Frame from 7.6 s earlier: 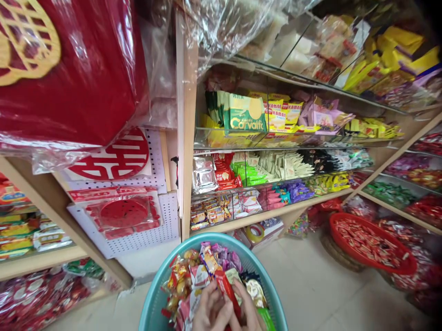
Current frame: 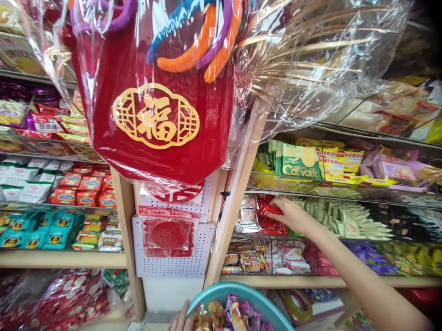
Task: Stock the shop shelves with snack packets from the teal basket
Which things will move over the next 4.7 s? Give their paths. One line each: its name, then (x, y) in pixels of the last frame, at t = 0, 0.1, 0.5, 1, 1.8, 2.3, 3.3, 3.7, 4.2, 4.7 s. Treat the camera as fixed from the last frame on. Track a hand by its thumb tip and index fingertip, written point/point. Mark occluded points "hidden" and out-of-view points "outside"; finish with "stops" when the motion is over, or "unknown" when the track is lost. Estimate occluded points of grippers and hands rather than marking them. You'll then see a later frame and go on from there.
red snack packet: (272, 211) (271, 208) (271, 205) (302, 230) (259, 321) outside outside outside outside outside
right hand: (270, 212)/(270, 208) (269, 210)/(269, 206) (272, 208)/(272, 201) (299, 239)/(314, 226) (251, 329)/(252, 318) outside outside outside outside outside

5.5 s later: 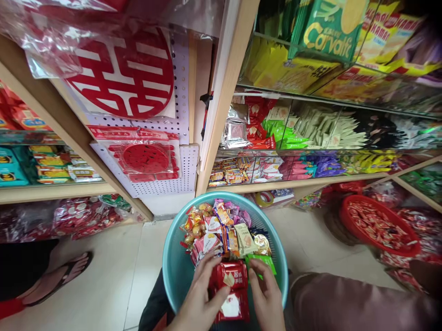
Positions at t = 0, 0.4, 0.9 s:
red snack packet: (231, 276) (218, 277) (221, 276)
stack of red snack packets: (231, 303) (223, 305) (222, 304)
left hand: (225, 285)/(222, 259) (207, 272)/(212, 267) (215, 266)/(223, 267)
right hand: (252, 271)/(250, 263) (227, 286)/(225, 265) (227, 284)/(227, 263)

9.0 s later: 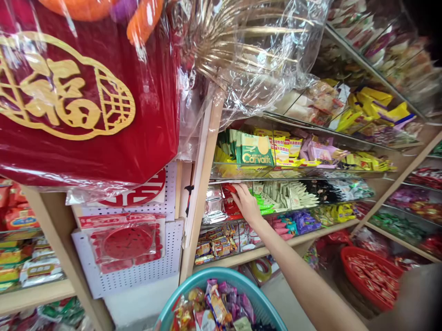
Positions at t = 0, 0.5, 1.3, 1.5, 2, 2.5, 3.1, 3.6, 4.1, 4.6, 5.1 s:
red snack packet: (231, 190) (254, 246) outside outside (221, 326) outside outside outside outside outside outside
red snack packet: hidden (259, 245) outside (254, 325) outside outside outside outside outside outside outside
right hand: (234, 194)/(231, 185) (257, 261)/(262, 246) outside outside/(259, 326) (262, 319)/(261, 330) outside/(264, 327) outside/(263, 330) outside/(274, 321) unknown

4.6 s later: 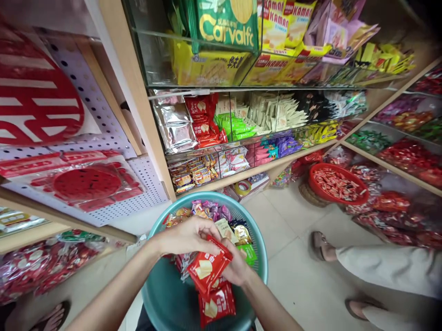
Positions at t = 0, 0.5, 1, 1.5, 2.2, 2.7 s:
red snack packet: (209, 264) (222, 249) (228, 266) (226, 269) (224, 286) (219, 274)
red snack packet: (223, 250) (225, 257) (231, 272) (229, 275) hidden hidden
left hand: (221, 250)/(225, 244) (228, 241)/(228, 233) (225, 280)/(238, 244) (218, 280)/(236, 241) (215, 290)/(234, 255) (216, 284)/(236, 258)
right hand: (216, 241)/(209, 243) (228, 232)/(218, 233) (234, 242)/(220, 236) (237, 242)/(221, 234) (271, 240)/(258, 231) (269, 241)/(258, 234)

